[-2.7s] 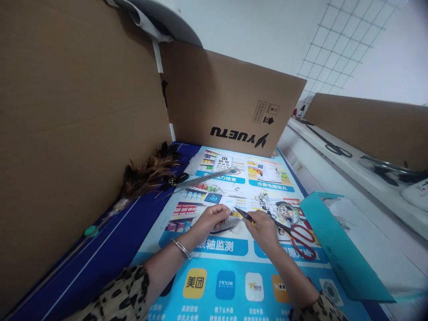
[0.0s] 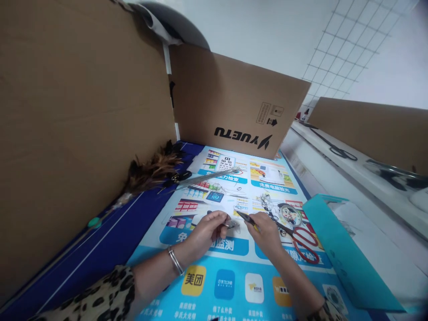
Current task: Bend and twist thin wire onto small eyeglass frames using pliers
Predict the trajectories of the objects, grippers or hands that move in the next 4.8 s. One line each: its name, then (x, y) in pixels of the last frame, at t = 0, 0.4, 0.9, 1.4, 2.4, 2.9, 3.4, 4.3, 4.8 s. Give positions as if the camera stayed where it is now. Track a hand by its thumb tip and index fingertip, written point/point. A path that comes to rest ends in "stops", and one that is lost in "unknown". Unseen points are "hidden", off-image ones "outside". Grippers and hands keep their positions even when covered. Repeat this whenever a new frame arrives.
yellow-and-black needle-nose pliers: (247, 218) (249, 222) (248, 226) (250, 221) (247, 227) (244, 228) stops
small wire eyeglass frames: (231, 224) (229, 224) (229, 229) (235, 227) (238, 230) (236, 234) (237, 235) (236, 236) (235, 239)
left hand: (226, 215)/(229, 221) (222, 214)/(225, 222) (224, 215)/(227, 225) (231, 224)/(229, 225) (237, 226)/(237, 222) (236, 232)/(236, 234) stops
right hand: (249, 223)/(248, 218) (253, 225)/(250, 220) (251, 228)/(248, 224) (249, 226)/(249, 224) (244, 232)/(245, 234) (242, 232)/(244, 236) stops

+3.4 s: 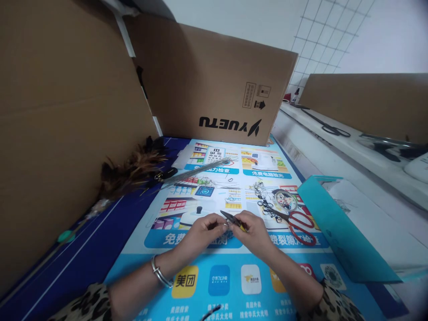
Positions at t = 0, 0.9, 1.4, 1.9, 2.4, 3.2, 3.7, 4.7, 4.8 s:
small wire eyeglass frames: (227, 228) (226, 229) (226, 233) (225, 235) (218, 234) stops
left hand: (227, 226)/(226, 229) (226, 227)/(225, 230) (227, 227)/(225, 229) (227, 228)/(225, 232) (219, 220)/(218, 224) (220, 228)/(220, 229) (221, 226)/(220, 227) (218, 223)/(219, 225) (218, 222)/(219, 224)
right hand: (233, 226)/(233, 226) (233, 227)/(233, 228) (232, 227)/(233, 227) (231, 228)/(233, 229) (241, 225)/(237, 220) (236, 230)/(232, 227) (239, 226)/(235, 223) stops

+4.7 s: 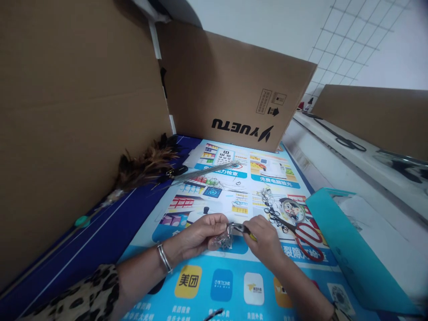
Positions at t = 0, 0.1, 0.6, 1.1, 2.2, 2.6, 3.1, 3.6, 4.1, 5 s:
small wire eyeglass frames: (226, 239) (225, 239) (226, 241) (227, 239) (225, 242) (227, 238) (227, 230) (227, 232) (230, 232) (229, 238)
left hand: (227, 227)/(227, 228) (228, 226)/(227, 228) (229, 230)/(226, 232) (228, 230)/(225, 232) (230, 238)/(225, 238) (230, 232)/(229, 231) (228, 223)/(228, 225) (229, 226)/(226, 228) (230, 224)/(226, 228) (230, 228)/(225, 232)
right hand: (246, 231)/(242, 229) (249, 230)/(245, 226) (248, 231)/(243, 227) (249, 231)/(245, 228) (240, 237)/(239, 238) (244, 231)/(243, 231) (251, 228)/(248, 225) (250, 227)/(247, 225) (248, 228)/(245, 225) (242, 231)/(239, 228)

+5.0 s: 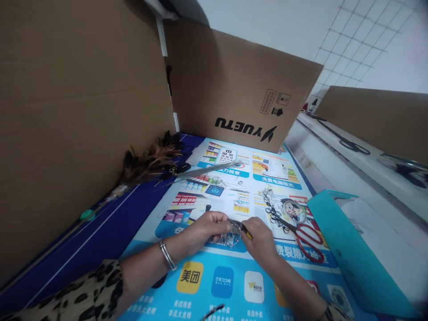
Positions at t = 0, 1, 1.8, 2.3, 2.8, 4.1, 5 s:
small wire eyeglass frames: (231, 236) (234, 227) stops
right hand: (243, 230)/(241, 227) (252, 227)/(250, 224) (251, 228)/(250, 227) stops

